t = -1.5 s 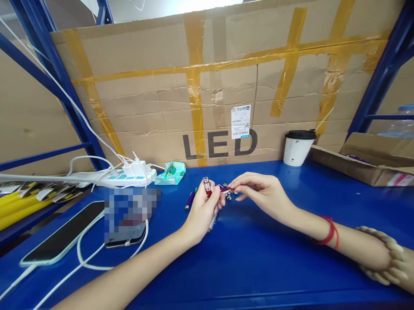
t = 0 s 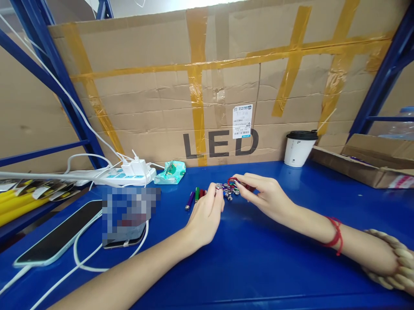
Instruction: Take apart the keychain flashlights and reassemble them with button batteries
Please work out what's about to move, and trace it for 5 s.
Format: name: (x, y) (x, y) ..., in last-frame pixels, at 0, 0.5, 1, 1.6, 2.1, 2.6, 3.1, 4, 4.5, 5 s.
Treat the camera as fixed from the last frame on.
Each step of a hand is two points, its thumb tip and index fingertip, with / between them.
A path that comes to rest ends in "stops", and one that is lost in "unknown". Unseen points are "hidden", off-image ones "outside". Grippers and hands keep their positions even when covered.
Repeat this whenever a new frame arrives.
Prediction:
red flashlight body: (218, 188) (224, 201) (222, 198) (223, 204) (247, 177) (252, 176) (256, 178) stops
red carabiner with end cap: (233, 182) (230, 188) (231, 190) hidden hidden hidden (272, 188) stops
silver flashlight body: (214, 221) (214, 221) (214, 221) (214, 221) (214, 221) hidden hidden (231, 229) (232, 232) (235, 225)
left hand: (222, 189)/(223, 204) (231, 198)/(229, 205) (228, 196)/(229, 202) (231, 205)/(233, 205) (214, 194)/(220, 186) (227, 209)/(229, 204) (225, 213)/(234, 213) (239, 231)/(226, 227) (239, 234)/(226, 231) (242, 224)/(232, 229)
right hand: (237, 186)/(228, 184) (237, 191)/(226, 185) (232, 196)/(222, 182) (230, 202)/(218, 197) (255, 177)/(257, 178) (250, 178)/(247, 176) (231, 206)/(222, 204) (229, 207)/(220, 201) (227, 207)/(224, 207) (224, 203)/(224, 206)

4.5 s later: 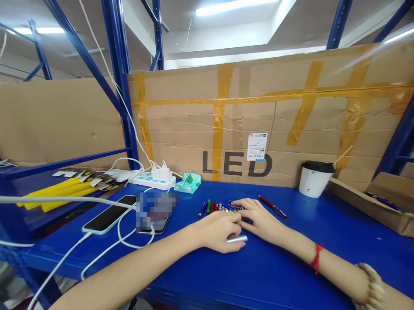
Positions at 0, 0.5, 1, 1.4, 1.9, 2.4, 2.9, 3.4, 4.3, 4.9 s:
silver flashlight body: (237, 239) (239, 234) (243, 221) (243, 229) (244, 231) (238, 221) (234, 213) (228, 203) (235, 210) (234, 210)
button battery: hidden hidden hidden hidden hidden hidden hidden hidden (242, 198) (237, 206)
left hand: (243, 245)/(231, 240) (246, 235)/(237, 239) (241, 224)/(243, 227) (244, 232)/(245, 228) (245, 235)/(241, 233) (242, 223)/(243, 224) (238, 213)/(235, 222) (234, 201)/(232, 213) (239, 210)/(239, 220) (238, 211)/(235, 223)
right hand: (235, 219)/(232, 220) (233, 216)/(233, 219) (234, 216)/(233, 217) (236, 222)/(236, 223) (236, 223)/(228, 219) (232, 224)/(231, 225) (234, 226)/(239, 226) (235, 226)/(237, 226) (244, 201)/(243, 202) (243, 210)/(237, 210)

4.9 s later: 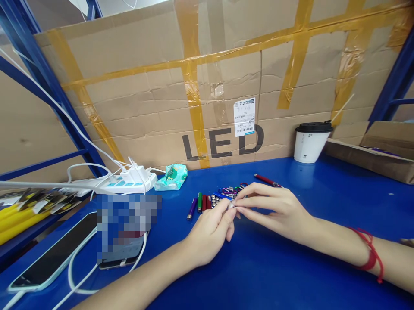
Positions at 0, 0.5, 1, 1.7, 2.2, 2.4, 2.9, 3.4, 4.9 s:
silver flashlight body: (230, 206) hidden hidden (223, 200) (219, 199) (227, 200) (228, 203) (228, 203) (212, 193)
button battery: hidden hidden hidden hidden hidden (239, 193) (234, 200) (233, 200) hidden
left hand: (235, 207)/(234, 223) (218, 190)/(222, 205) (219, 189)/(223, 205) (224, 192)/(226, 208) (226, 193)/(228, 209) (230, 198)/(232, 211) (233, 204)/(240, 206) (233, 204)/(239, 207) (217, 190)/(222, 197)
right hand: (242, 207)/(234, 208) (238, 205)/(232, 195) (235, 223)/(223, 205) (235, 223)/(232, 223) (235, 220)/(235, 221) (240, 196)/(237, 197) (245, 205)/(235, 206) (243, 204)/(235, 207) (232, 222)/(221, 214)

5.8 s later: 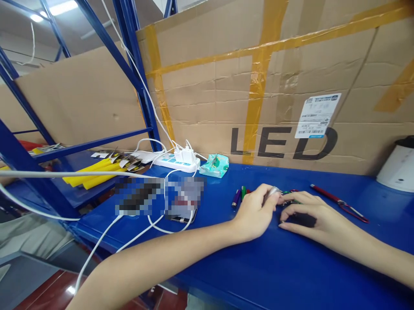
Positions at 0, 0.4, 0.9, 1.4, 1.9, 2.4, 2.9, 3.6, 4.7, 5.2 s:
silver flashlight body: (272, 194) (274, 194) (263, 185) (270, 191) (264, 187) (268, 192) (269, 189) (266, 189) (279, 206) (276, 204)
button battery: hidden (283, 198) (271, 179) (278, 185) hidden hidden hidden hidden hidden hidden
left hand: (276, 192)/(281, 201) (279, 193)/(282, 202) (267, 184)/(272, 193) (277, 190)/(278, 204) (269, 184)/(274, 194) (274, 189)/(278, 199) (276, 186)/(278, 198) (276, 184)/(277, 197) (283, 205)/(290, 213) (282, 204)/(289, 211)
right hand: (280, 224)/(280, 223) (286, 203)/(283, 203) (279, 176)/(274, 180) (287, 188)/(275, 190) (286, 205)/(286, 205) (282, 201)/(287, 210) (278, 210)/(275, 217) (273, 209)/(276, 214) (289, 197)/(291, 203) (283, 195)/(289, 208)

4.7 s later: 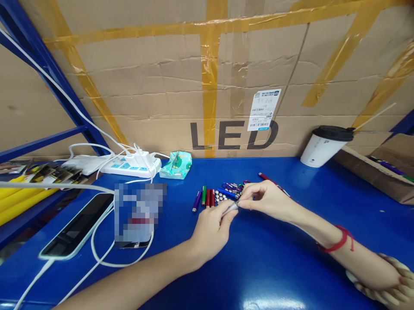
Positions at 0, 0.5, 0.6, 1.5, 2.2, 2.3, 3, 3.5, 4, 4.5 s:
silver flashlight body: (231, 209) (229, 207) (228, 206) (224, 200) (231, 208) (231, 210) (229, 209) (229, 207) stops
button battery: (237, 204) (235, 202) (234, 201) (232, 195) (237, 208) (238, 209) (236, 207) (235, 206) (234, 201) (233, 201)
left hand: (234, 209)/(240, 213) (233, 207)/(239, 210) (232, 207)/(238, 207) (229, 200)/(233, 196) (232, 210)/(238, 215) (232, 211)/(236, 213) (232, 211)/(236, 212) (232, 208)/(237, 208) (232, 204)/(236, 205) (231, 205)/(237, 209)
right hand: (237, 204)/(240, 206) (232, 203)/(238, 210) (231, 201)/(237, 208) (235, 197)/(234, 194) (238, 210)/(238, 208) (237, 210)/(238, 209) (234, 207)/(237, 209) (234, 205)/(239, 206) (239, 202)/(233, 199) (243, 199)/(234, 201)

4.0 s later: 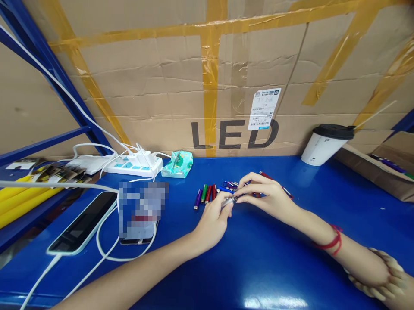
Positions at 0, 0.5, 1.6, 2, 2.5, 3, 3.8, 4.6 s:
right hand: (240, 199)/(234, 197) (244, 197)/(235, 199) (237, 201)/(238, 200) (236, 199)/(239, 198) (236, 198)/(241, 197) (237, 199)/(241, 197) (234, 196)/(235, 196) (238, 190)/(234, 188)

